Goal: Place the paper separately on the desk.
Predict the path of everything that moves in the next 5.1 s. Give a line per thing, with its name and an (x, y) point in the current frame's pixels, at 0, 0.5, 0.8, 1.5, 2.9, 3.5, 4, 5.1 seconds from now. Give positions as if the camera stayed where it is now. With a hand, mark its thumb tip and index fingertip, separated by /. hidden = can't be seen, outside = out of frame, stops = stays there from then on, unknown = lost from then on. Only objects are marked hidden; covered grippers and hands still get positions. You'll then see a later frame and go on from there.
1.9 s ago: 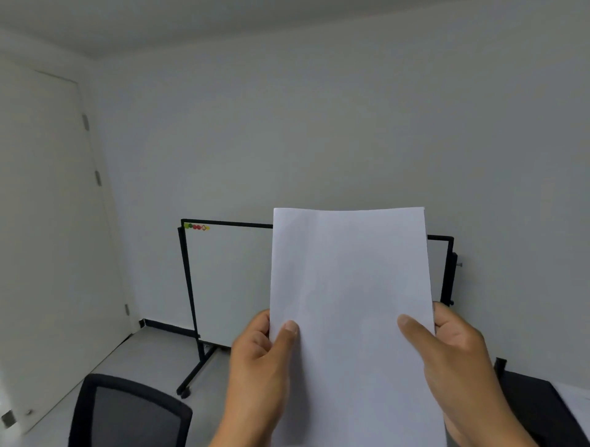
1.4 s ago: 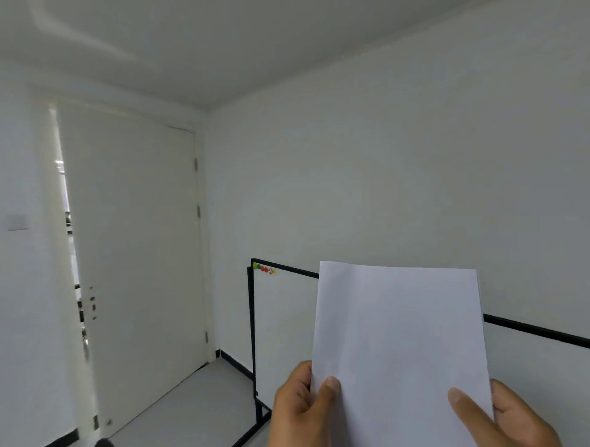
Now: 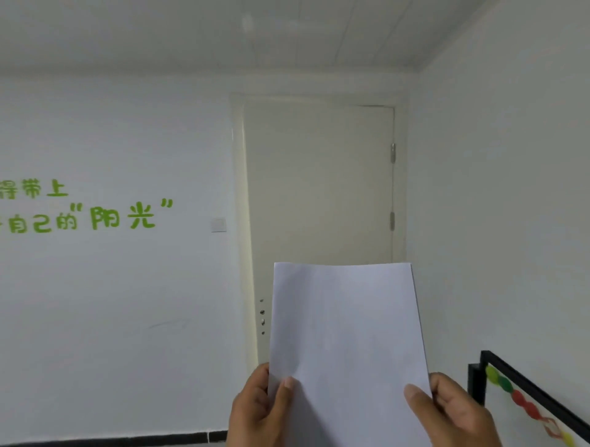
white paper sheet: (348, 359) (286, 303) (254, 274) (177, 263) outside outside outside outside
left hand: (297, 386)/(301, 377) (250, 310)/(257, 311) (227, 280)/(231, 279) (154, 270)/(159, 267) outside outside outside outside
right hand: (403, 402)/(408, 417) (312, 302)/(313, 307) (275, 274)/(273, 276) (192, 260)/(194, 263) outside outside outside outside

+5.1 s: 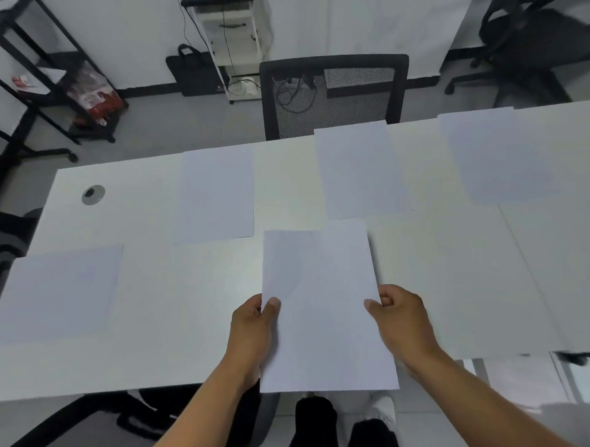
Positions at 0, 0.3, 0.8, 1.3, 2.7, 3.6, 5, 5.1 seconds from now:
white paper sheet: (323, 309) (300, 313) (251, 298) (250, 319) (318, 287) (572, 306) (506, 308) (508, 306)
white paper sheet: hidden hidden (341, 319) (337, 314) (355, 290) stops
left hand: (274, 303)/(286, 308) (249, 313)/(264, 316) (206, 300)/(220, 302) (201, 318)/(215, 314) (265, 279)/(279, 279) (510, 302)/(519, 314) (457, 312)/(468, 320) (462, 310)/(471, 315)
right hand: (370, 304)/(386, 317) (352, 307)/(364, 318) (366, 317)/(374, 329) (359, 310)/(367, 322) (373, 274)/(401, 291) outside (582, 274)/outside (581, 274)/outside

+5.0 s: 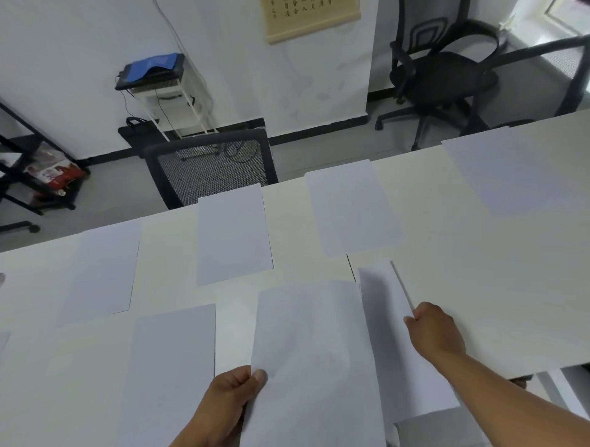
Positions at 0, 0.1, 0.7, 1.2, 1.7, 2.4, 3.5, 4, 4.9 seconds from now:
white paper sheet: (313, 367) (314, 365) (320, 360) (322, 364) (330, 370) (366, 327) outside outside (577, 288)
white paper sheet: (401, 346) (401, 345) (402, 342) (401, 341) (404, 339) (366, 331) stops
left hand: (263, 378)/(274, 385) (265, 376)/(278, 380) (267, 382)/(281, 384) (270, 376)/(284, 372) (277, 379)/(290, 378) (317, 325)/(324, 335) outside (554, 310)/(557, 323) (521, 292)/(525, 306)
right hand: (412, 317)/(417, 325) (412, 317)/(417, 326) (415, 318)/(418, 327) (415, 318)/(421, 326) (414, 316)/(421, 324) (451, 297)/(436, 345) outside outside outside

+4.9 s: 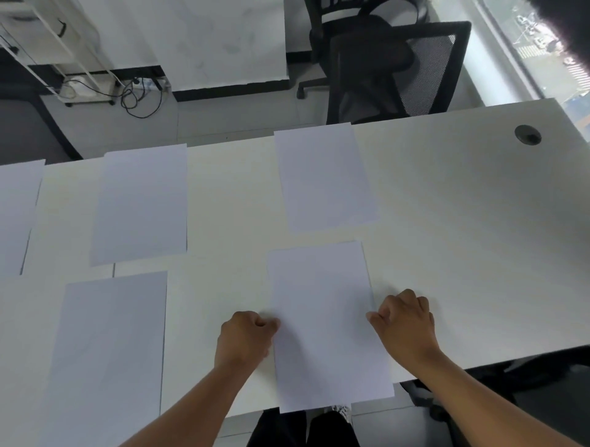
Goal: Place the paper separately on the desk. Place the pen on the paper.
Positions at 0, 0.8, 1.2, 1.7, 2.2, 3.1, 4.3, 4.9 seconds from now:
white paper sheet: (325, 323) (325, 316) (325, 314) (325, 314) (293, 298) hidden hidden hidden
left hand: (273, 323)/(265, 341) (271, 317)/(267, 336) (270, 316)/(267, 334) (255, 313)/(243, 338) (125, 390)/(126, 402) unknown
right hand: (372, 313)/(384, 325) (370, 304)/(388, 316) (368, 304)/(389, 315) (370, 295)/(385, 310) (281, 311)/(320, 312) unknown

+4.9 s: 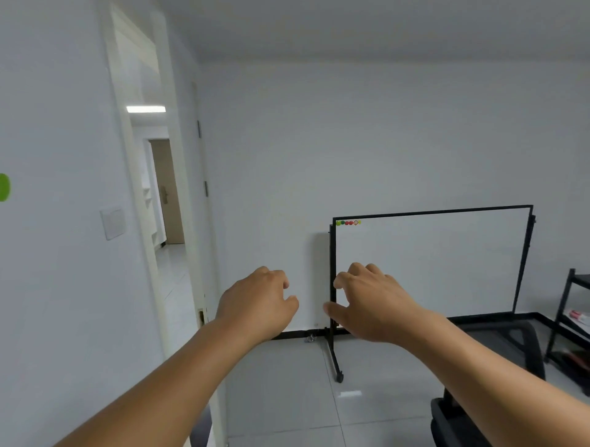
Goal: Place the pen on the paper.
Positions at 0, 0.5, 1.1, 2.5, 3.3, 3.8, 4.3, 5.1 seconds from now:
left hand: (295, 290)/(287, 279) (316, 244)/(310, 239) (352, 215)/(349, 213) (460, 197)/(461, 196) (550, 203)/(555, 203) outside outside outside
right hand: (326, 299)/(336, 282) (334, 253)/(344, 248) (365, 222)/(373, 219) (471, 204)/(482, 203) (558, 210)/(573, 210) outside outside outside

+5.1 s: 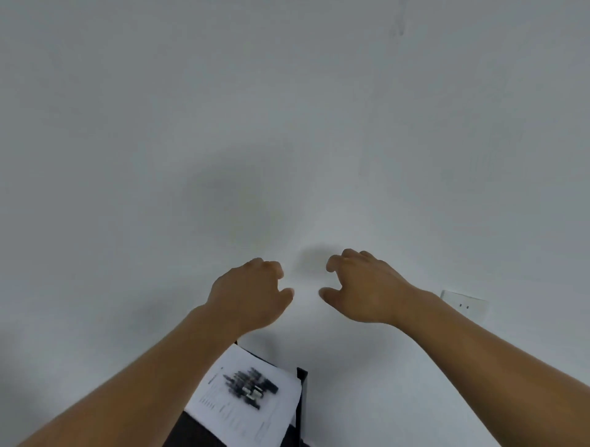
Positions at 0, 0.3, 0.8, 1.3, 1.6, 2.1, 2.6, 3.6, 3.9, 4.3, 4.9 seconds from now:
bunch of black pens: (250, 387) (250, 387) (250, 387) (250, 387) (250, 387) (250, 387) (233, 378) (232, 368) (199, 335) (159, 308) (95, 373)
left hand: (292, 284)/(282, 270) (280, 286)/(264, 279) (236, 346)/(221, 344) (229, 401)/(218, 405) (232, 413)/(221, 416) (233, 433)/(217, 415) (239, 435)/(220, 410) (233, 420)/(218, 411) (188, 390)/(204, 382) (144, 359)/(158, 333) (79, 435)/(96, 391)
right hand: (322, 286)/(332, 271) (300, 282)/(299, 270) (264, 324)/(264, 314) (257, 372)/(262, 368) (253, 384)/(259, 376) (241, 400)/(252, 368) (236, 401)/(240, 371) (234, 378)/(235, 373) (198, 351)/(202, 349) (145, 331)/(150, 325) (74, 409)/(87, 404)

